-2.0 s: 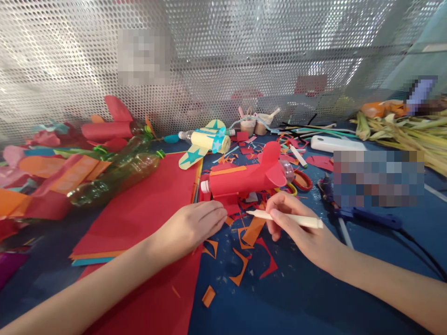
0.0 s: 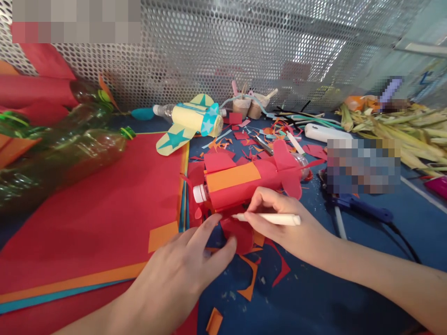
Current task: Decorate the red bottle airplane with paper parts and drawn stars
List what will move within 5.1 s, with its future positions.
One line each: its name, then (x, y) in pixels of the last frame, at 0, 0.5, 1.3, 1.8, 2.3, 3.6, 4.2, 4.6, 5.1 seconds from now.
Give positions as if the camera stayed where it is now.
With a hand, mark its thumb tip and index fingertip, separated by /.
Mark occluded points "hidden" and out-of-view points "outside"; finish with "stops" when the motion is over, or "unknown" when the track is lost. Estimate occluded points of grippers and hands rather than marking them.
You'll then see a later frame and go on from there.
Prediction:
white marker pen: (267, 219) (277, 220) (270, 227) (270, 221) (285, 227) (269, 221) (263, 224) (270, 225) (279, 224)
right hand: (245, 216)/(254, 220) (254, 217)/(264, 222) (247, 225)/(256, 228) (247, 217)/(257, 222) (260, 226)/(273, 229) (243, 221)/(254, 224) (241, 224)/(252, 225) (247, 226)/(258, 228) (256, 218)/(266, 224)

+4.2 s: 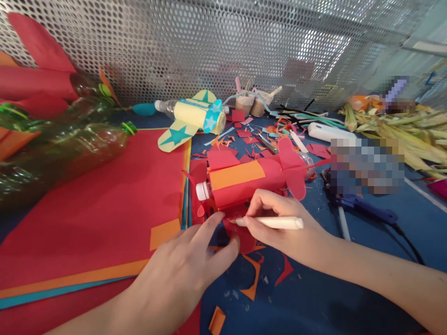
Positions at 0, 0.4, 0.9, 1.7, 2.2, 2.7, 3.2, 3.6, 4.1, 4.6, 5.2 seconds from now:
white marker pen: (267, 222) (275, 224) (284, 223) (277, 229) (279, 230) (279, 223) (278, 225) (278, 227) (279, 224) (282, 215) (279, 215)
left hand: (204, 247)/(233, 242) (205, 247)/(232, 240) (205, 252)/(229, 239) (207, 251)/(229, 239) (207, 248)/(226, 239) (208, 250)/(227, 239) (211, 249)/(226, 238) (209, 250)/(225, 238) (210, 250)/(224, 238) (216, 253)/(227, 238) (214, 251)/(225, 237)
right hand: (245, 222)/(255, 224) (250, 224)/(262, 227) (260, 217)/(270, 223) (253, 227)/(267, 230) (255, 229)/(270, 231) (255, 221)/(270, 225) (254, 224)/(269, 227) (255, 224)/(269, 229) (256, 220)/(271, 226) (259, 208)/(273, 212) (257, 210)/(273, 214)

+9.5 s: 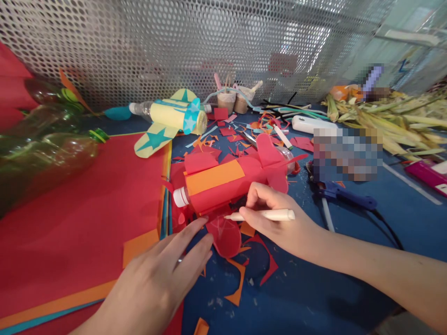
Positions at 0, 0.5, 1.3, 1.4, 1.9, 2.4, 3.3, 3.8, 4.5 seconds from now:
white marker pen: (261, 216) (261, 215) (262, 224) (256, 228) (255, 223) stops
right hand: (239, 213)/(257, 214) (240, 211)/(257, 214) (239, 223)/(249, 222) (235, 233)/(247, 228) (231, 224)/(248, 224) (232, 224)/(248, 224) (230, 229)/(243, 226) (229, 229)/(242, 226) (233, 228)/(247, 225)

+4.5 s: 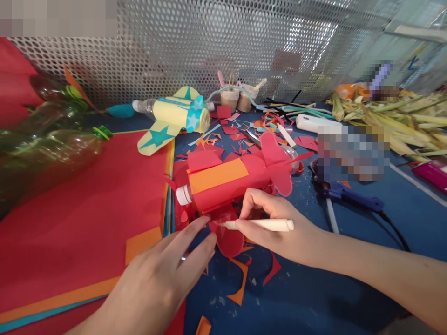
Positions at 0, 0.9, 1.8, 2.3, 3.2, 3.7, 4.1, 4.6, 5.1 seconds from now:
white marker pen: (257, 224) (257, 224) (257, 222) (261, 216) stops
right hand: (236, 227)/(251, 224) (234, 225)/(249, 223) (233, 222)/(248, 220) (240, 214)/(255, 213) (235, 216)/(251, 216) stops

